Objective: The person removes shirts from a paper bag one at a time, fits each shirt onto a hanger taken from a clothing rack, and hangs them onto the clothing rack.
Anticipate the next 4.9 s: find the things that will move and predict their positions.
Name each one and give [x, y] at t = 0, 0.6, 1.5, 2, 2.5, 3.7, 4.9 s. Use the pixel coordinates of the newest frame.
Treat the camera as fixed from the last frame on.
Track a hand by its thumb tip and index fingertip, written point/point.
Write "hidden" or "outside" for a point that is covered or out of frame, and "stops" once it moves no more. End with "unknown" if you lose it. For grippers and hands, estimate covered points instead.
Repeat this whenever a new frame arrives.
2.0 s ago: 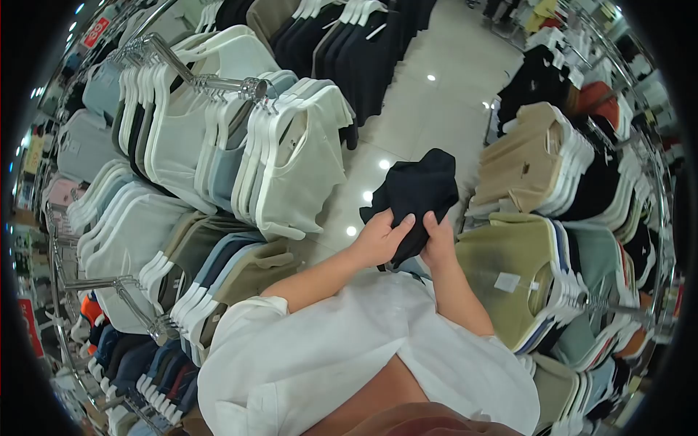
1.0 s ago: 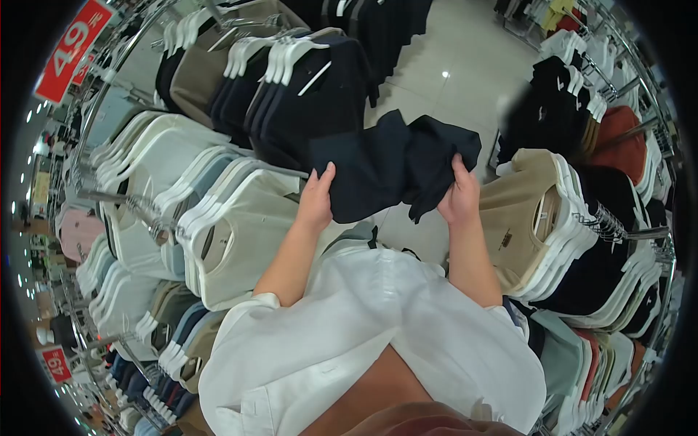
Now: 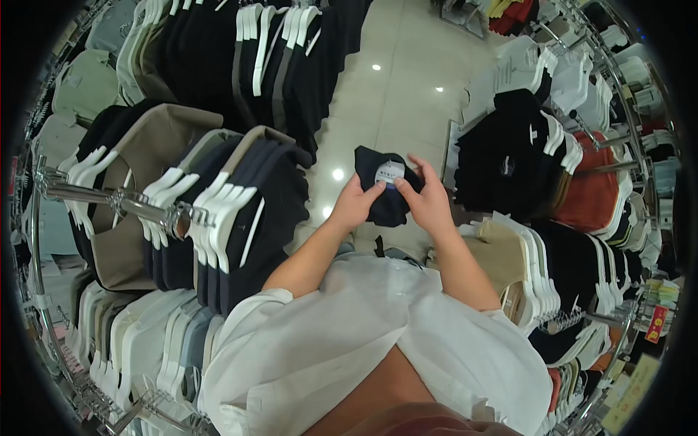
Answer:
dark navy shirt: [386, 187] [382, 127] [397, 46] [358, 29] [339, 29] [388, 49] [377, 42]
white plastic hanger: [265, 38] [265, 38] [265, 38] [265, 38] [265, 38] [251, 22] [370, 23]
left hand: [383, 182]/[382, 166] [344, 116]/[333, 110] [358, 49]/[357, 42] [327, 38]/[326, 30] [325, 57]/[317, 50] [390, 61]/[378, 58] [351, 36]/[339, 38]
right hand: [397, 181]/[411, 160] [400, 91]/[394, 91] [414, 32]/[410, 30] [392, 18]/[383, 16] [363, 7]/[356, 9] outside [396, 6]/[386, 5]

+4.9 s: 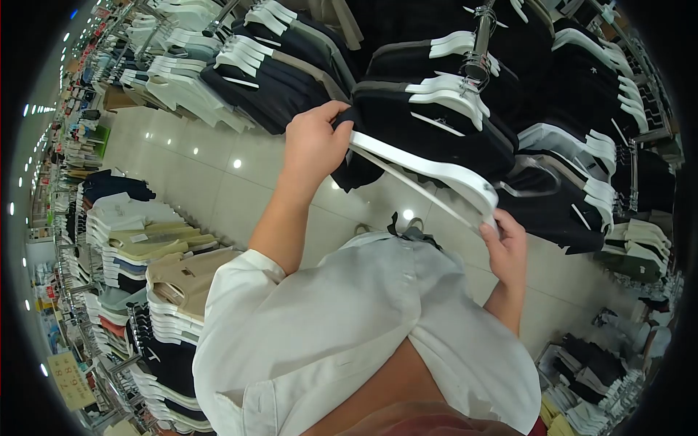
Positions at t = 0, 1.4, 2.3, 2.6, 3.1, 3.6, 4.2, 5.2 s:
dark navy shirt: [354, 161] [380, 171] [383, 176] [391, 175] [421, 180] [429, 180] [426, 167] [396, 138]
white plastic hanger: [431, 177] [386, 142] [399, 144] [423, 141] [443, 128] [455, 120] [445, 70] [366, 11]
left hand: [345, 120]/[345, 108] [318, 135]/[306, 119] [342, 147]/[335, 126] [367, 144]/[361, 117] [368, 146]/[363, 116] [379, 130]/[373, 109] [351, 92]/[344, 69] [297, 141]/[271, 129]
right hand: [479, 228]/[483, 213] [480, 224]/[483, 218] [466, 213]/[481, 170] [460, 187]/[469, 160] [486, 178]/[500, 157] [503, 183]/[515, 147] [532, 159]/[539, 129] [555, 108]/[557, 80]

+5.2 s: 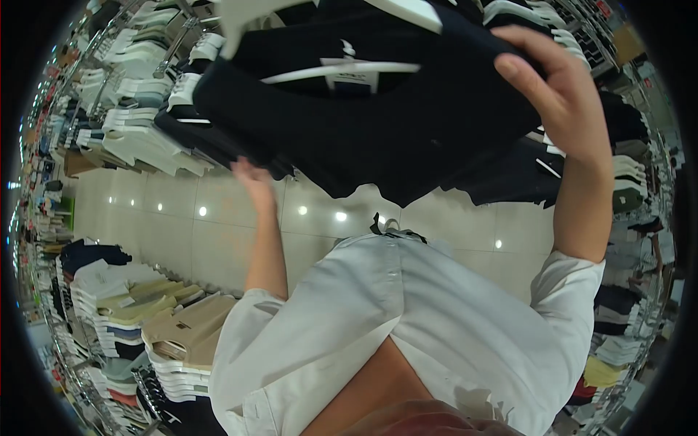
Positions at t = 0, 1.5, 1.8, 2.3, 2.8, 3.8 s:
dark navy shirt: [365, 125] [373, 191] [419, 177] [520, 122] [491, 110] [449, 97]
white plastic hanger: [327, 13] [376, 151] [453, 140] [553, 87] [445, 58] [409, 75]
left hand: [261, 167]/[234, 160] [390, 144]/[423, 144] [445, 174]/[454, 174] [418, 102]/[401, 61] [423, 111]/[399, 73] [435, 66]/[412, 22]
right hand: [498, 62]/[493, 41] [447, 197]/[443, 187] [501, 202]/[496, 188] [587, 160]/[586, 152] [502, 91]/[502, 84] [453, 107]/[450, 98]

